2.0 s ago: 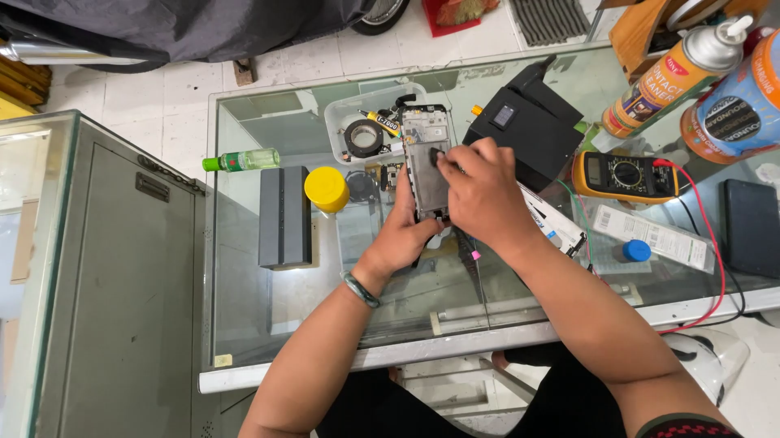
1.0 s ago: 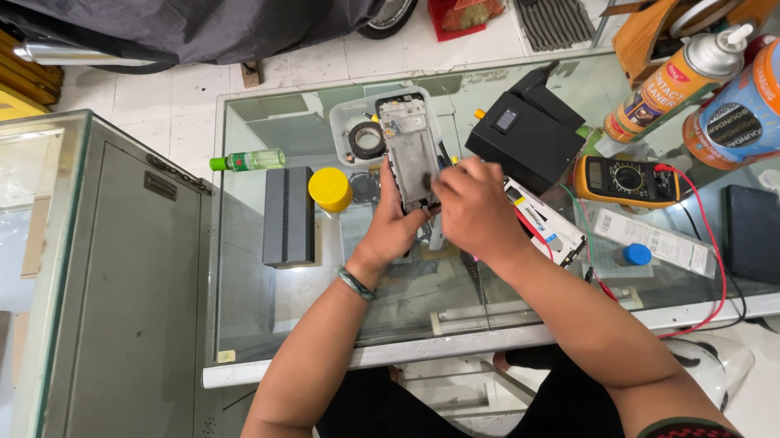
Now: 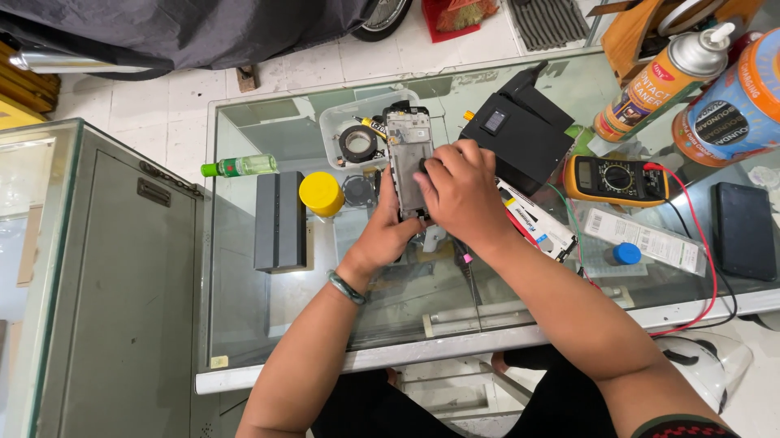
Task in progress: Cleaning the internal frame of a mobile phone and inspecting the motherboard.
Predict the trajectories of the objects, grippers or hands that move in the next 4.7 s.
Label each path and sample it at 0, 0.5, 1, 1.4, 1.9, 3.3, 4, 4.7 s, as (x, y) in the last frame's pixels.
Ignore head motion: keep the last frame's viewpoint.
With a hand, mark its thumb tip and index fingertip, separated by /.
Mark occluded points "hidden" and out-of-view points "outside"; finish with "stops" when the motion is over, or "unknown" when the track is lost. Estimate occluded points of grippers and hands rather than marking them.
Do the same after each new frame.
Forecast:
phone internal frame: (412, 164) (427, 170) (413, 166) (401, 160) (406, 161) (428, 178) (420, 169) (396, 156)
small black cleaning pad: (423, 167) (427, 156) (421, 184) (418, 191) (417, 191) hidden hidden (440, 182)
left hand: (422, 221)/(402, 154) (430, 229)/(414, 163) (418, 221)/(402, 158) (411, 217)/(389, 147) (414, 217)/(396, 150) (430, 235)/(425, 166) (409, 227)/(402, 163) (409, 217)/(382, 146)
right hand: (421, 173)/(427, 170) (429, 158)/(427, 153) (432, 183)/(424, 192) (430, 186)/(420, 201) (432, 184)/(419, 199) (426, 166)/(415, 168) (421, 201)/(406, 218) (451, 174)/(443, 179)

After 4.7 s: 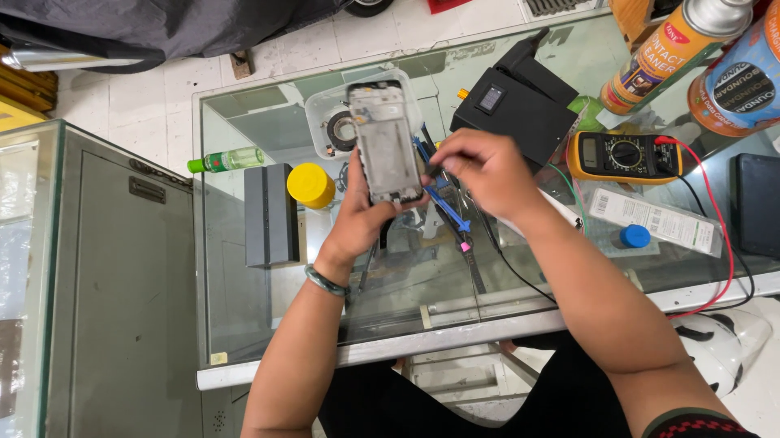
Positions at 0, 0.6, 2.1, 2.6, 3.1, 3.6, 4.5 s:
phone internal frame: (385, 142) (346, 127) (389, 137) (396, 143) (396, 146) stops
orange contact cleaner spray can: (670, 54) (670, 54) (654, 86) (500, 214) (473, 131) (501, 149) (485, 139)
left hand: (402, 207)/(370, 132) (377, 193)/(317, 131) (405, 200)/(375, 129) (413, 207)/(377, 135) (413, 209)/(381, 136) stops
right hand: (444, 160)/(435, 165) (439, 165)/(431, 152) (716, 56)/outside (517, 206)/(519, 94) (459, 149)/(426, 101) (440, 134)/(389, 120) (422, 131)/(372, 123)

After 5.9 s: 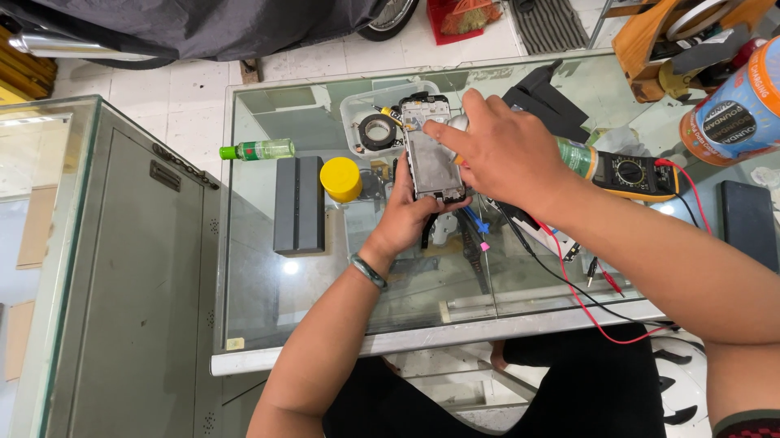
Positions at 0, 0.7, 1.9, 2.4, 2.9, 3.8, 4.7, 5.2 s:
phone internal frame: (431, 150) (431, 144) (427, 145) (427, 146) (426, 146) (402, 133) (410, 134) (435, 149)
orange contact cleaner spray can: (530, 150) (527, 160) (653, 73) (659, 89) (665, 86) stops
left hand: (440, 204)/(416, 138) (444, 205)/(420, 142) (437, 200)/(422, 136) (437, 200)/(421, 136) (435, 199)/(420, 134) (423, 191)/(390, 128) (431, 198)/(394, 130) (445, 209)/(422, 140)
right hand: (469, 155)/(432, 126) (466, 173)/(425, 145) (631, 38)/outside (652, 53)/(759, 41) (648, 82)/(663, 54) (490, 127)/(476, 99) (469, 150)/(475, 148) (473, 148)/(471, 143)

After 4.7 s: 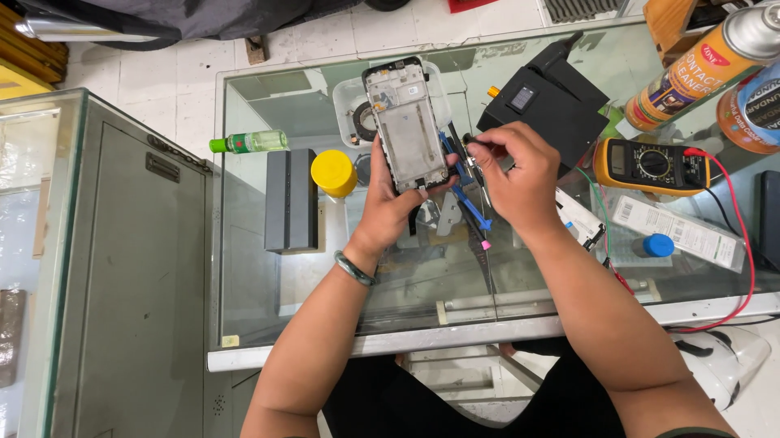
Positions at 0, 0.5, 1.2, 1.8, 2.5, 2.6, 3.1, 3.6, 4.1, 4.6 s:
phone internal frame: (406, 125) (433, 140) (447, 153) (449, 162) (454, 158) (455, 157) (454, 164) (456, 159) (452, 156) (449, 154)
small black cleaning pad: (469, 141) (460, 144) (463, 142) (442, 162) (450, 167) (460, 163) (441, 169) (442, 167) (437, 182) (466, 142)
left hand: (428, 194)/(388, 120) (443, 206)/(419, 130) (454, 215)/(439, 140) (463, 223)/(446, 148) (457, 223)/(446, 146) (458, 221)/(447, 145) (457, 227)/(448, 151) (456, 226)/(447, 153) (453, 220)/(442, 146) (453, 217)/(440, 142)
right hand: (469, 143)/(475, 141) (471, 142)/(469, 136) (474, 151)/(466, 146) (451, 161)/(442, 163) (465, 162)/(455, 169) (470, 160)/(460, 165) (454, 166)/(443, 175) (454, 162)/(443, 170) (454, 172)/(441, 191) (483, 136)/(466, 145)

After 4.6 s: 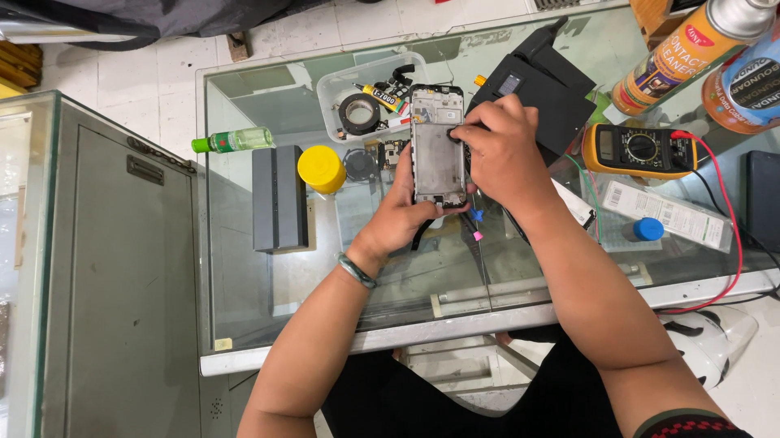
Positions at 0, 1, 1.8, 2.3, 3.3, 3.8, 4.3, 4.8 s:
phone internal frame: (438, 146) (423, 141) (420, 144) (427, 148) (420, 140) (437, 146) (411, 131) (442, 146)
small black cleaning pad: (453, 134) (445, 170) (447, 175) (452, 181) (441, 152) (448, 131) (435, 172) (448, 130)
left hand: (443, 210)/(428, 134) (437, 197)/(408, 129) (435, 197)/(409, 130) (437, 203)/(416, 135) (430, 196)/(405, 129) (440, 209)/(424, 136) (424, 192)/(395, 123) (443, 210)/(430, 139)
right hand: (471, 127)/(453, 136) (461, 168)/(442, 164) (466, 177)/(454, 179) (461, 175)/(457, 183) (449, 160)/(443, 156) (452, 128)/(455, 134) (437, 167)/(440, 174) (449, 130)/(455, 131)

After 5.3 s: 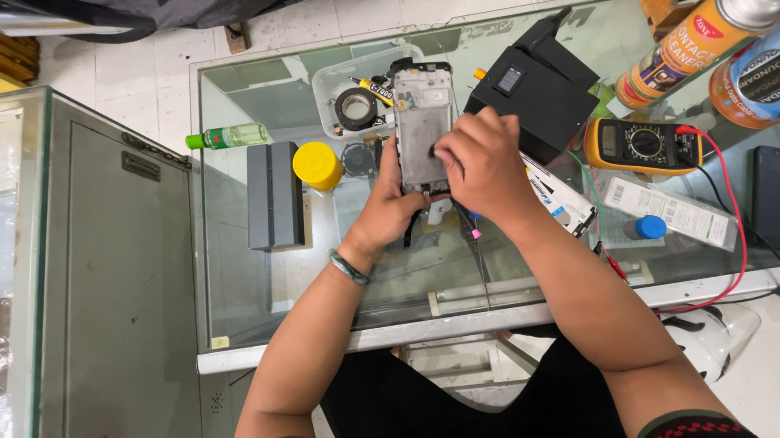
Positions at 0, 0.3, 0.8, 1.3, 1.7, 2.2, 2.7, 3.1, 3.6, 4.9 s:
phone internal frame: (424, 129) (424, 133) (432, 139) (437, 142) (431, 138) (427, 136) (422, 137) (422, 136) (416, 132) (445, 150)
small black cleaning pad: (435, 151) (418, 161) (434, 129) (441, 125) (430, 155) (422, 164) (409, 182) (442, 175) (408, 183) (433, 134)
left hand: (430, 196)/(410, 125) (426, 197)/(406, 128) (433, 204)/(420, 131) (437, 207)/(424, 132) (428, 204)/(415, 129) (424, 200)/(410, 128) (422, 198)/(407, 128) (427, 199)/(413, 127) (422, 194)/(404, 123) (439, 217)/(432, 139)
right hand: (435, 148)/(445, 154) (421, 156)/(429, 163) (435, 128)/(440, 135) (439, 126)/(448, 134) (436, 153)/(441, 164) (430, 167)/(417, 153) (420, 181)/(419, 188) (447, 171)/(449, 181) (425, 182)/(415, 190) (444, 137)/(429, 142)

